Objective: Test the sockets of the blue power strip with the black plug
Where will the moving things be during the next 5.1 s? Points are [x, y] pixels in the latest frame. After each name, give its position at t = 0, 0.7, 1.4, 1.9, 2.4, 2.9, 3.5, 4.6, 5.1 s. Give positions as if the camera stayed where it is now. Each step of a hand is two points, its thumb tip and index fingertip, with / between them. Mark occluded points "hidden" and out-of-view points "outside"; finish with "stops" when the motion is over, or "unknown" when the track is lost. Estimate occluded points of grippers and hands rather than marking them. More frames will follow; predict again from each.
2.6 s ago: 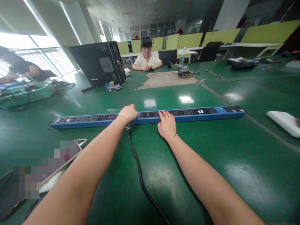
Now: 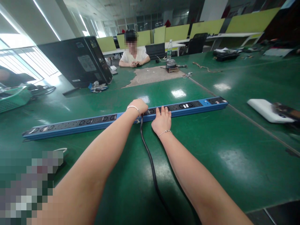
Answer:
black plug with cable: hidden [150, 112] [143, 112] [151, 99] [177, 104] [176, 106] [194, 89] [200, 102] [210, 89]
right hand: [156, 117]/[158, 108] [154, 116]/[152, 109] [143, 112]/[146, 113] [152, 99]/[153, 99] [178, 103]/[180, 103] [176, 106]/[178, 107] [195, 90]/[198, 90] [200, 103]/[203, 101] [211, 91]/[213, 91]

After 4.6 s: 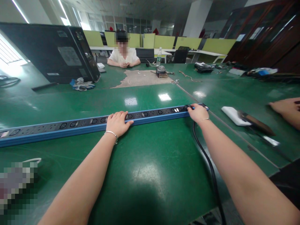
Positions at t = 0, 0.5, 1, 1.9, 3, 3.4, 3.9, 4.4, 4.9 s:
black plug with cable: [188, 108] [196, 96] [194, 107] [190, 104] [180, 101] [169, 109] [167, 111] [154, 109] [139, 113]
right hand: [189, 108]/[190, 107] [197, 99]/[198, 98] [196, 107]/[196, 106] [192, 103]/[192, 104] [184, 100]/[183, 101] [171, 109]/[171, 111] [168, 111]/[170, 111] [155, 108]/[155, 110] [140, 111]/[142, 113]

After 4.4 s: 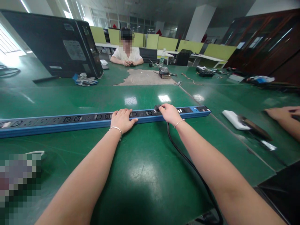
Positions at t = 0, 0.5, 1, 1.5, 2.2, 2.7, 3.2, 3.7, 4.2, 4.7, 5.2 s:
black plug with cable: [158, 108] [144, 111] [141, 111] [142, 112] [142, 112] [119, 111] [118, 115] [112, 115] [117, 116] [116, 115] [82, 113]
left hand: [137, 118]/[132, 110] [137, 119]/[132, 110] [137, 118]/[132, 110] [132, 120]/[127, 108] [119, 121]/[113, 111] [118, 121]/[113, 111] [117, 121]/[112, 111] [112, 119]/[113, 108] [118, 117]/[119, 110] [117, 114]/[119, 110] [86, 114]/[86, 108]
right hand: [160, 107]/[159, 109] [145, 109]/[146, 111] [141, 110]/[143, 112] [142, 113]/[144, 113] [143, 111]/[146, 113] [120, 110]/[118, 108] [114, 116]/[116, 116] [112, 116]/[115, 114] [136, 111]/[135, 108] [137, 116]/[135, 111] [137, 117]/[135, 111]

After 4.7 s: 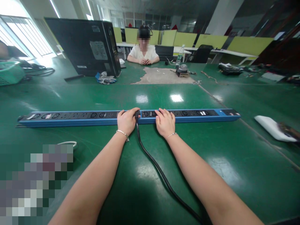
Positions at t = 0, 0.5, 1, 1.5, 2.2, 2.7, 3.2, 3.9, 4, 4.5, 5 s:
black plug with cable: [137, 114] [107, 110] [109, 114] [102, 104] [137, 112] [137, 115] [154, 108] [165, 113] [166, 113] [163, 111] [162, 113]
left hand: [138, 113]/[139, 109] [110, 111]/[110, 105] [112, 115]/[112, 110] [107, 107]/[103, 99] [140, 115]/[140, 110] [139, 116]/[140, 110] [157, 111]/[156, 105] [167, 111]/[166, 108] [166, 111]/[166, 108] [166, 112]/[163, 107] [166, 115]/[164, 110]
right hand: [157, 116]/[155, 111] [157, 117]/[155, 111] [157, 116]/[155, 111] [157, 116]/[155, 111] [157, 116]/[155, 111] [175, 121]/[175, 109] [179, 121]/[178, 111] stops

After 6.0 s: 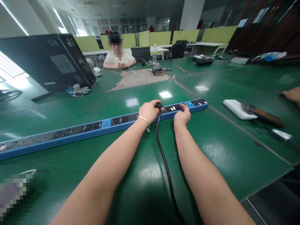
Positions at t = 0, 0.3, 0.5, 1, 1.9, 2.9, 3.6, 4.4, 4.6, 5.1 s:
black plug with cable: [159, 105] [164, 105] [165, 105] [162, 108] [164, 110] [185, 103] [187, 101] [191, 103] [190, 103] [189, 100]
left hand: [163, 108]/[160, 102] [166, 108]/[164, 104] [165, 108]/[164, 104] [161, 109]/[160, 107] [146, 122]/[140, 112] stops
right hand: [180, 113]/[179, 105] [180, 111]/[179, 104] [177, 109]/[173, 100] [163, 111]/[159, 106] [161, 110]/[160, 105] [186, 103]/[185, 99] [190, 100]/[188, 97] [191, 103]/[190, 100] [191, 104]/[189, 101] [193, 100]/[191, 96]

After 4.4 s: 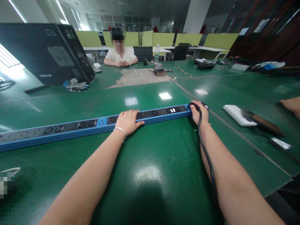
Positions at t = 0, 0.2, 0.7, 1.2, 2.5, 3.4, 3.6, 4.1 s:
black plug with cable: [191, 106] [190, 106] [189, 102] [184, 105] [164, 107] [162, 110] [162, 111] [158, 106]
left hand: [144, 122]/[139, 111] [144, 122]/[139, 111] [144, 122]/[139, 111] [144, 122]/[139, 111] [144, 122]/[139, 111] [141, 123]/[138, 111] [121, 124]/[117, 111] [101, 127]/[96, 118]
right hand: [191, 106]/[190, 103] [191, 107]/[190, 103] [193, 102]/[191, 99] [185, 105]/[184, 101] [165, 107]/[165, 103] [161, 112]/[161, 107] [162, 111]/[161, 106] [161, 105]/[161, 101]

